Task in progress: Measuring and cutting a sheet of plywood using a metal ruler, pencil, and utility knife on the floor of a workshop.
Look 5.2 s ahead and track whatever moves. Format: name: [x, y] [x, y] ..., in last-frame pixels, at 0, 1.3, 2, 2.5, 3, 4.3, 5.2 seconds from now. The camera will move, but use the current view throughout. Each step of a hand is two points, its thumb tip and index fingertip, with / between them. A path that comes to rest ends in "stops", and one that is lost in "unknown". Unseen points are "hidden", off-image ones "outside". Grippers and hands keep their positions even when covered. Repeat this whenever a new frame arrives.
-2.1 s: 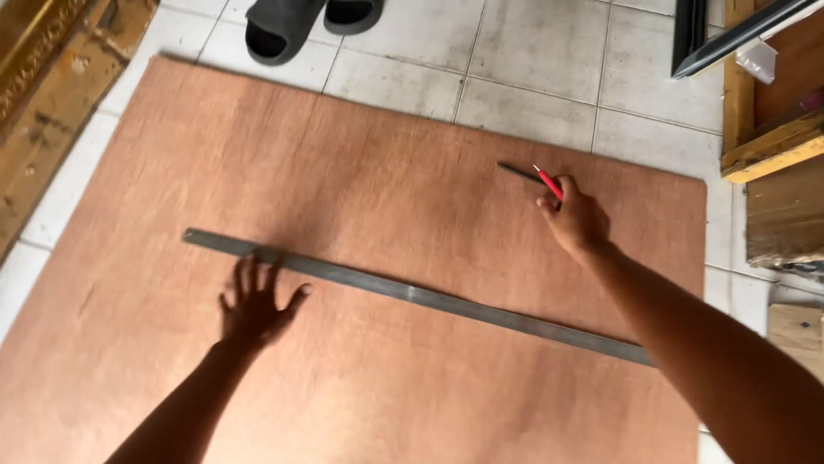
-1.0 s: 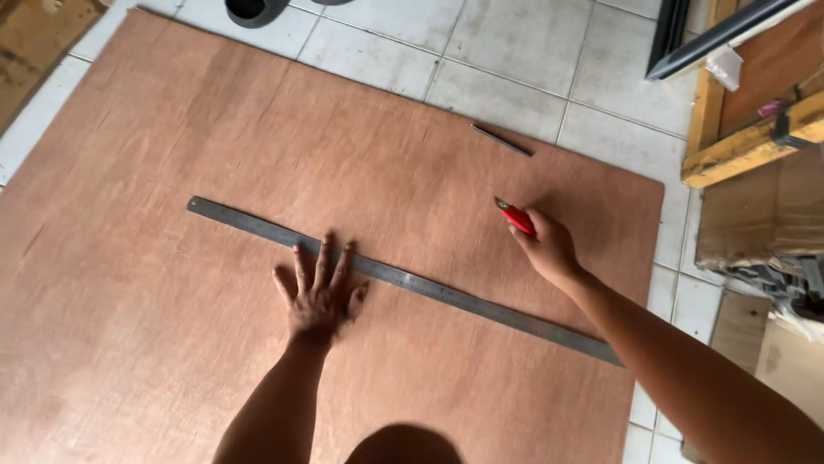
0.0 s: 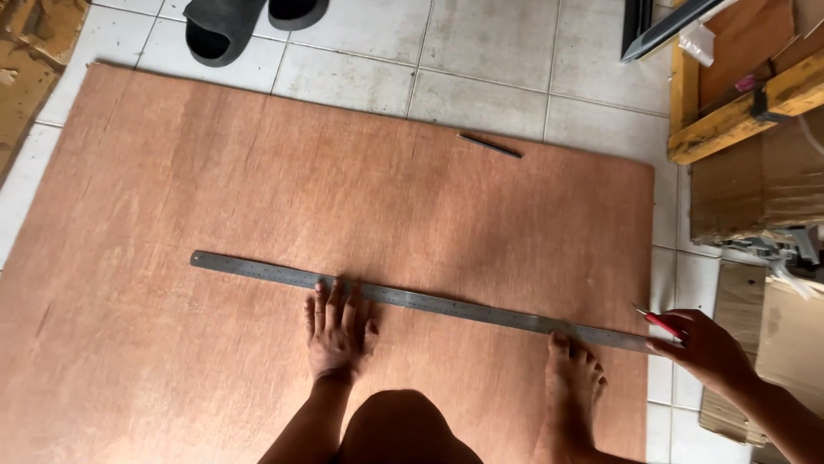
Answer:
red utility knife: [662, 325] [683, 343] [690, 337] [532, 233] [412, 264] [354, 282] [357, 286]
long metal ruler: [425, 302] [422, 303] [422, 304] [416, 303] [402, 303] [367, 289] [373, 292]
left hand: [372, 321]/[352, 285] [370, 321]/[353, 291] [371, 321]/[353, 291] [371, 327]/[349, 305] [369, 329]/[349, 304] [368, 326]/[350, 297] [364, 325]/[350, 297]
right hand: [647, 340]/[647, 319] [672, 355]/[680, 335] [679, 350]/[682, 333] [526, 244]/[527, 243] [419, 280]/[421, 283] [368, 292]/[375, 290] [378, 295]/[378, 293]

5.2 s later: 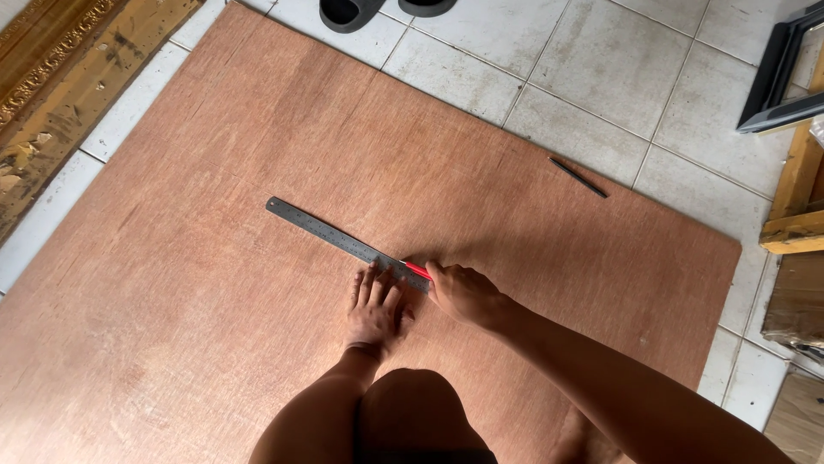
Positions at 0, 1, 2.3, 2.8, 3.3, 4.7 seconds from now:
red utility knife: [418, 271] [513, 321] [658, 394] [798, 459] [698, 378] [217, 185]
long metal ruler: [421, 282] [452, 300] [468, 307] [475, 307] [471, 304] [274, 323]
left hand: [412, 310]/[406, 280] [409, 310]/[406, 280] [410, 310]/[405, 280] [410, 311]/[405, 280] [416, 309]/[406, 276] [265, 268]/[178, 329]
right hand: [436, 285]/[437, 284] [543, 343]/[530, 327] [687, 429]/[680, 410] [809, 446]/outside [694, 390]/[695, 388] [237, 198]/[233, 198]

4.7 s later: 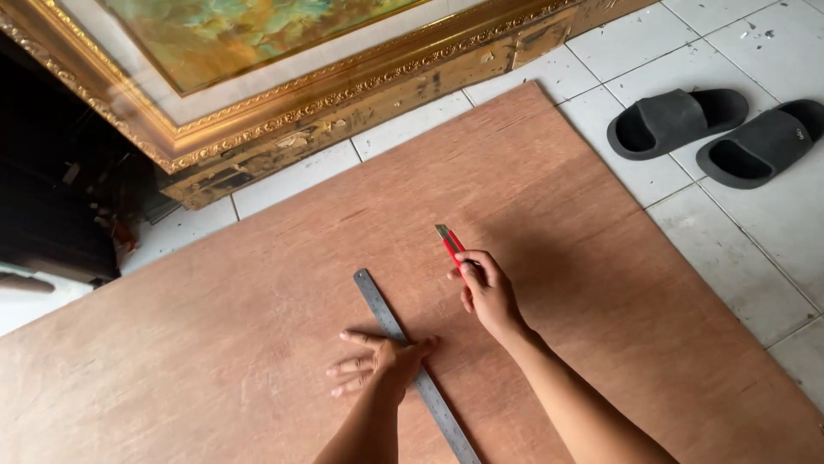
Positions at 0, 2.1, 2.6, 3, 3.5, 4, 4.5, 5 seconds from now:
red utility knife: [453, 246] [406, 148] [417, 162] [430, 181] [449, 208] [484, 266] [502, 295] [504, 302]
right hand: [463, 268]/[457, 263] [418, 161]/[420, 166] [431, 179]/[430, 183] [437, 194]/[440, 197] [456, 227]/[461, 224] [490, 287]/[500, 287] [507, 314]/[520, 310] [513, 314]/[519, 307]

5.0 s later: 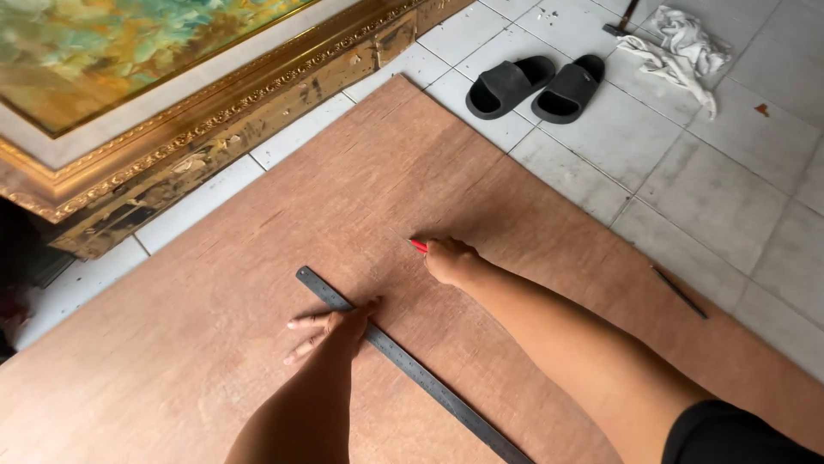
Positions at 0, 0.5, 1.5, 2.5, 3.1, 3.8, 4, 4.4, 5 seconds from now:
red utility knife: [420, 246] [450, 269] [527, 336] [612, 405] [668, 455] [710, 458] [672, 437] [651, 434] [655, 442]
long metal ruler: [418, 374] [430, 376] [473, 421] stops
left hand: [378, 296]/[280, 325] [399, 331]/[312, 324] [406, 317]/[387, 299] [500, 314]/[492, 295] [530, 315]/[525, 297] [570, 347]/[570, 313] [569, 387]/[583, 328] [556, 382]/[573, 324] [556, 384]/[570, 323]
right hand: [429, 252]/[434, 248] [465, 281]/[462, 272] [540, 347]/[540, 339] [634, 429]/[630, 423] outside outside [689, 456]/outside [667, 455]/[660, 450] [674, 461]/[669, 457]

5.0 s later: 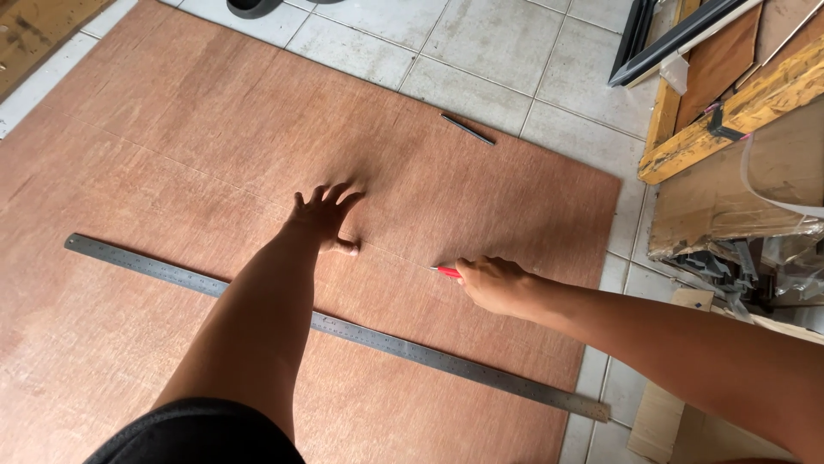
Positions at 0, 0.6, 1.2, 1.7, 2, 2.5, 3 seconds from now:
red utility knife: [451, 272] [472, 282] [498, 293] [537, 315] [583, 334] [596, 284] [344, 207]
long metal ruler: [332, 326] [332, 326] [332, 326] [332, 326] [332, 326] [332, 326] [304, 317]
left hand: [359, 255]/[362, 196] [365, 257]/[362, 198] [386, 268]/[388, 206] [396, 262]/[403, 201] [392, 257]/[400, 196] [367, 229]/[356, 178] [198, 228]/[156, 230]
right hand: [466, 281]/[467, 281] [489, 291]/[491, 292] [512, 304]/[513, 303] [556, 322]/[549, 319] [602, 346]/[595, 339] [601, 298]/[610, 299] [354, 216]/[363, 223]

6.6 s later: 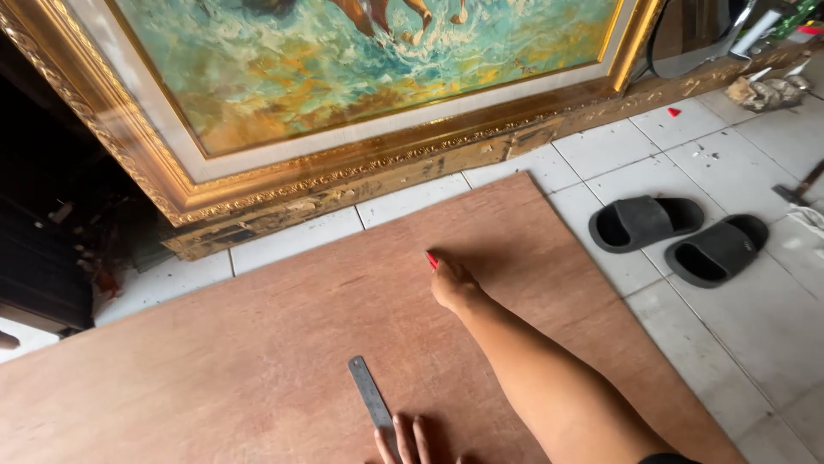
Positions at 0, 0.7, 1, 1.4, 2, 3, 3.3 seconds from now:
red utility knife: [433, 260] [472, 328] [494, 367] [503, 379] [542, 455] outside outside
left hand: [463, 450]/[416, 417] [461, 453]/[419, 415] [460, 455]/[421, 415] [466, 457]/[423, 414] [460, 450]/[423, 413] [523, 457]/[483, 428] outside/[559, 456]
right hand: [447, 276]/[437, 264] [478, 340]/[484, 353] [501, 382]/[505, 392] [513, 401]/[512, 403] outside outside outside

